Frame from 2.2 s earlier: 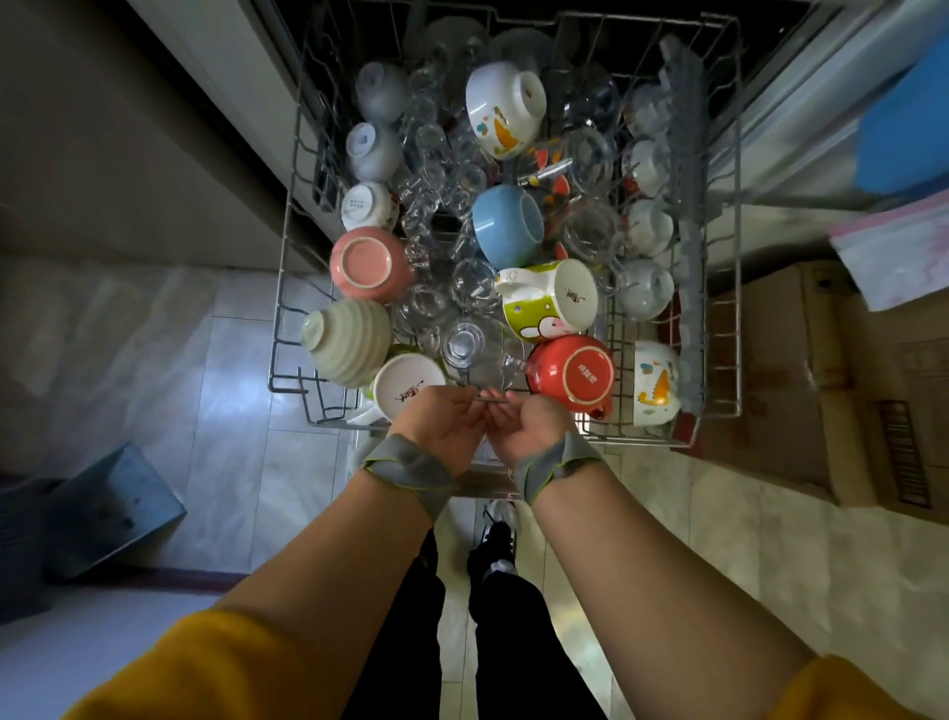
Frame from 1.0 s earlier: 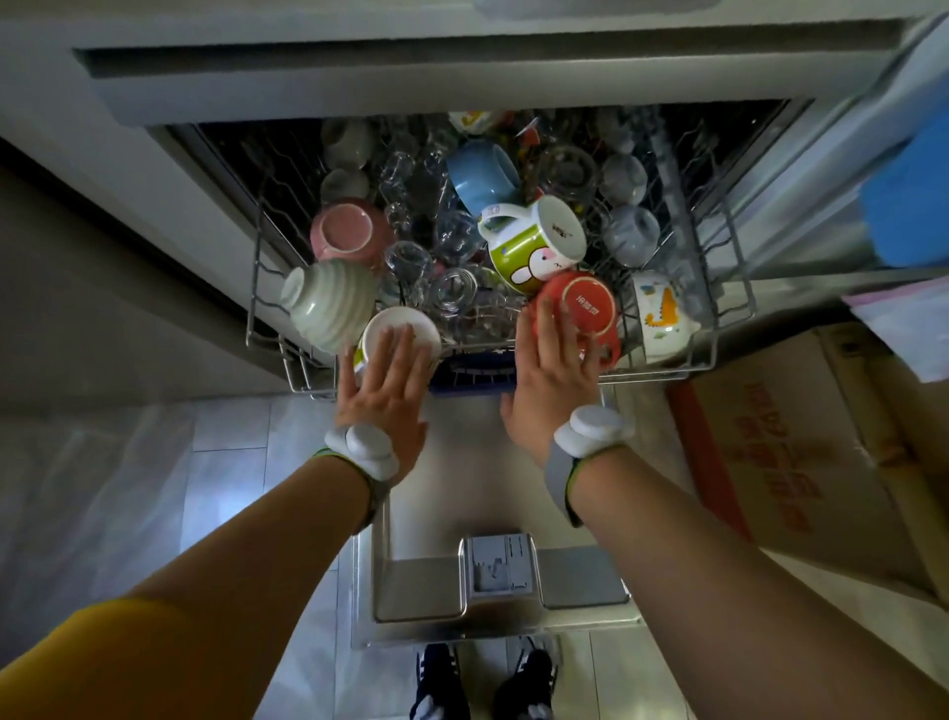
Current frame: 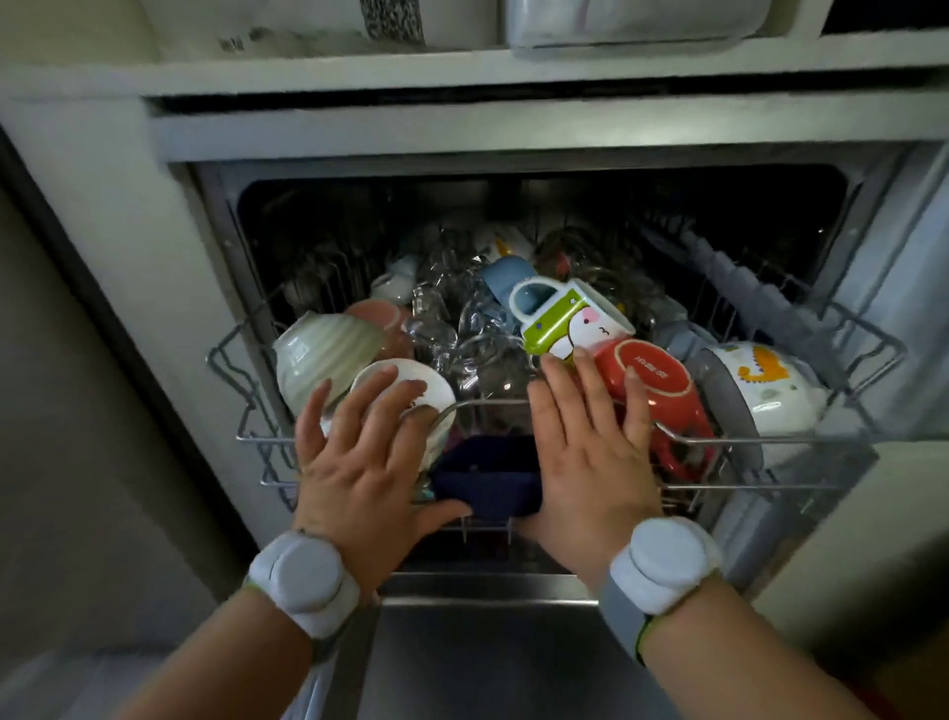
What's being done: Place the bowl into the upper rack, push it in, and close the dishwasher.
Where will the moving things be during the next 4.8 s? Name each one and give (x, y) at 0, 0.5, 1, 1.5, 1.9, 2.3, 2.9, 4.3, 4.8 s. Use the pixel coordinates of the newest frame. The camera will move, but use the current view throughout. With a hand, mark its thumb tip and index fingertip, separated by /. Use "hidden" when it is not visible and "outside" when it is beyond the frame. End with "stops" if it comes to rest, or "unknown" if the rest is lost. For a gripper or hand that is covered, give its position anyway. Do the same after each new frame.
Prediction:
upper wire dish rack loaded with cups and bowls: (537, 356) (522, 312) (526, 299) (527, 277) (517, 267) (502, 276) (519, 283) hidden hidden
stainless steel dishwasher door: (497, 661) (497, 661) (497, 661) (497, 661) (497, 661) (497, 661) (497, 661) (497, 661) outside
left hand: (467, 501)/(420, 416) (475, 521)/(438, 416) (459, 494)/(457, 414) (462, 435)/(460, 363) (465, 404)/(460, 338) (455, 408)/(452, 343) (455, 417)/(464, 334) outside outside
right hand: (508, 512)/(542, 379) (514, 503)/(534, 398) (521, 473)/(528, 375) (502, 399)/(517, 314) (501, 376)/(510, 301) (501, 361)/(508, 301) (505, 396)/(517, 307) outside outside

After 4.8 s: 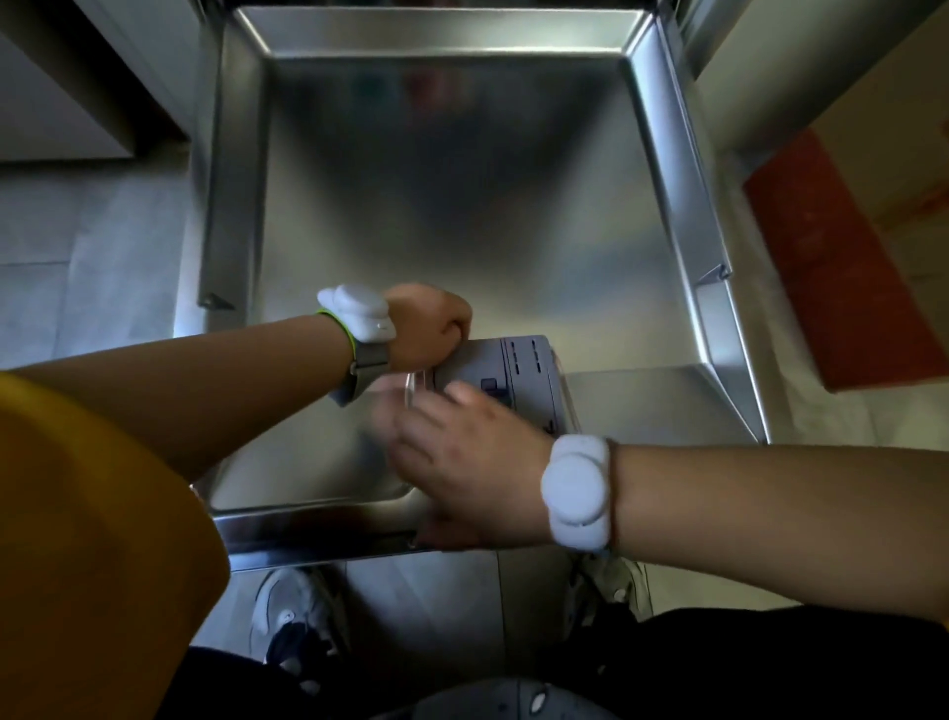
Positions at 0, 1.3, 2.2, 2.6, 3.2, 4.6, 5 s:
stainless steel dishwasher door: (467, 275) hidden hidden outside outside outside outside

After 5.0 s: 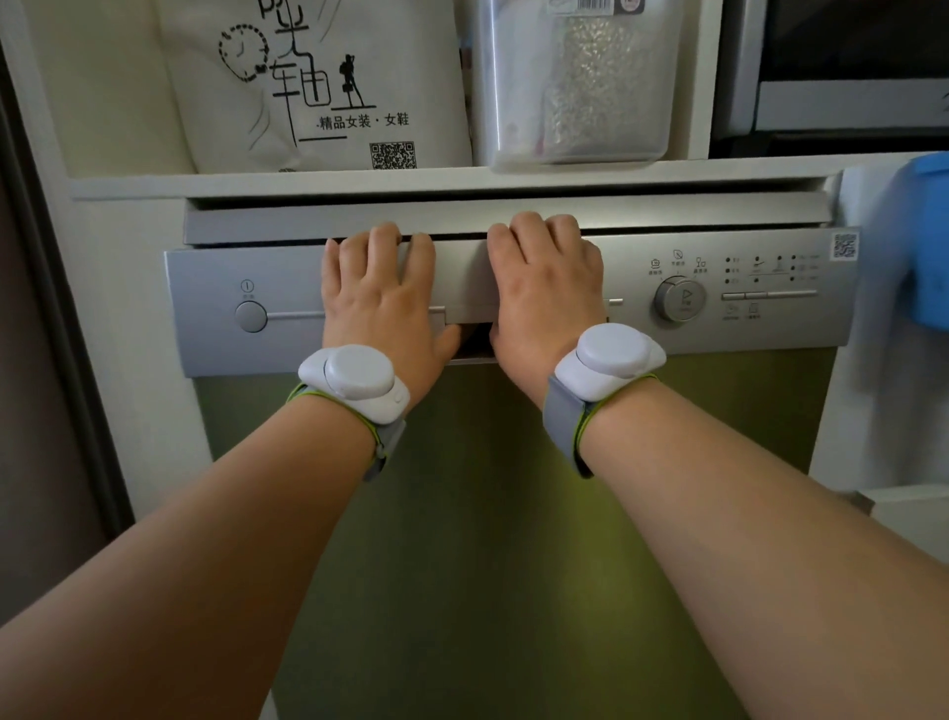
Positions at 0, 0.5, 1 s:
left hand: (452, 329)/(413, 251) (446, 323)/(431, 237) (451, 327)/(430, 249)

